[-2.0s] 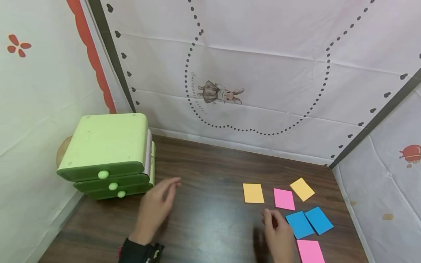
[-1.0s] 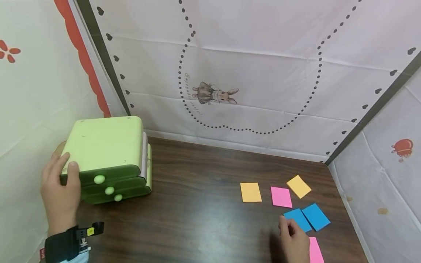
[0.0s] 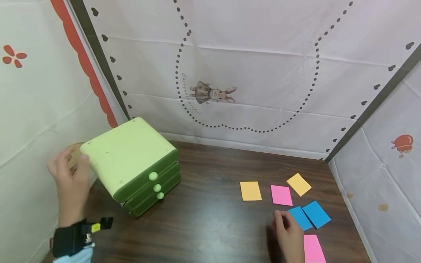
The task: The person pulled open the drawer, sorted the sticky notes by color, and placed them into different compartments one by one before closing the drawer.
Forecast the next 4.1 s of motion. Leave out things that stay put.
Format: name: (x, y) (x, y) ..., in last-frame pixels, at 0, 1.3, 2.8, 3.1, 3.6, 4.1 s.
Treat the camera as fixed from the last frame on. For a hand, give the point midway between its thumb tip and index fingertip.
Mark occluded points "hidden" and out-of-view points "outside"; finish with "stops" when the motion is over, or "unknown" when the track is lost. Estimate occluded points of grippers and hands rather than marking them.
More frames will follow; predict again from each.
light green drawer cabinet: (132, 164) (176, 182) (186, 181) stops
dark green drawer with knob: (152, 175) (207, 191) (219, 189) (220, 187) (220, 190) (224, 192)
dark green drawer with knob: (156, 187) (205, 201) (216, 198) (216, 198) hidden hidden
left hand: (78, 151) (132, 168) (141, 171) stops
right hand: (266, 212) (229, 195) (210, 187) (212, 186) (217, 187) (225, 191)

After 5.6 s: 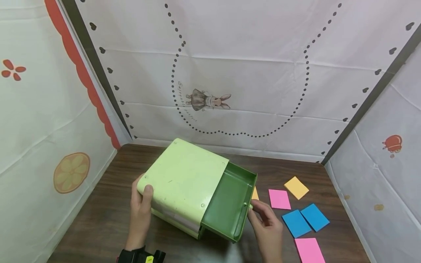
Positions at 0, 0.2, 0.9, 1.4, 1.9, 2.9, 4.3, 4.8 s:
blue sticky note pad: (297, 224) (297, 224) (297, 224) (295, 223) (291, 223) (290, 223) (276, 229) (260, 223)
right hand: (240, 202) (240, 202) (265, 217) (283, 224) (280, 224) (282, 221) (275, 228) (264, 215)

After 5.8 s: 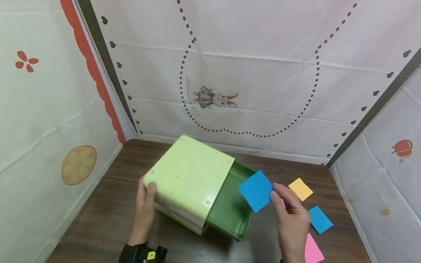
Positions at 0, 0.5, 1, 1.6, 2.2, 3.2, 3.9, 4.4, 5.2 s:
blue sticky note pad: (257, 191) (242, 192) (233, 201) (230, 207) (233, 209) stops
right hand: (265, 187) (242, 187) (232, 191) (232, 191) (233, 190) (234, 189) (265, 181) unknown

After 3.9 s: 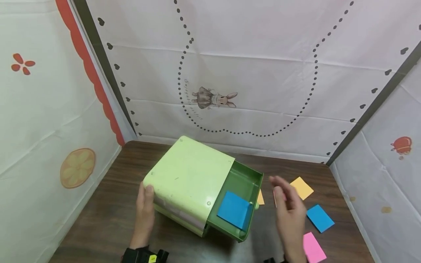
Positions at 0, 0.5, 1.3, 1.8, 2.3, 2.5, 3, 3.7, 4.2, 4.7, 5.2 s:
blue sticky note pad: (320, 218) (320, 218) (314, 218) (312, 217) (312, 219) (311, 219) (308, 216) (305, 214) (286, 191) (267, 186) (254, 189)

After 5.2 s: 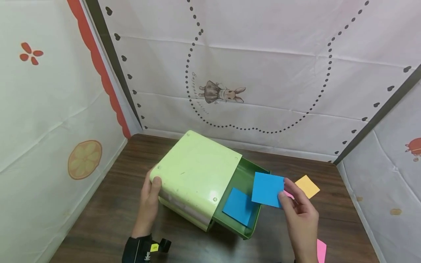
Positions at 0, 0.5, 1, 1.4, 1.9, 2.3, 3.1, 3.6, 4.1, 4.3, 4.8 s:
dark green drawer with knob: (242, 197) (242, 197) (242, 197) (242, 197) (241, 197) (242, 198) (236, 193) (230, 189) stops
blue sticky note pad: (268, 190) (250, 193) (237, 204) (237, 204) (237, 204) (237, 204) (237, 204) (237, 204) hidden hidden hidden
right hand: (274, 184) (249, 182) (245, 185) (258, 188) (253, 199) (253, 198) (241, 191) (226, 186) (221, 184) stops

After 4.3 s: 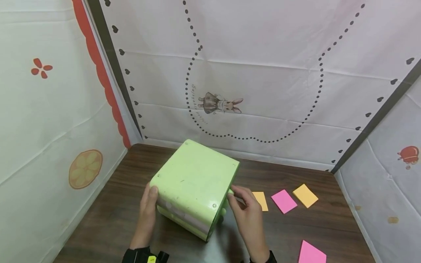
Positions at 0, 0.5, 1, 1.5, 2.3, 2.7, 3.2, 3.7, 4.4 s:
dark green drawer with knob: (224, 205) (224, 205) (224, 205) (224, 204) (225, 207) (227, 207) (229, 209) (231, 210) (234, 212)
right hand: (220, 189) (220, 190) (221, 194) (218, 193) (223, 195) (226, 202) (230, 204) (235, 206) (239, 209)

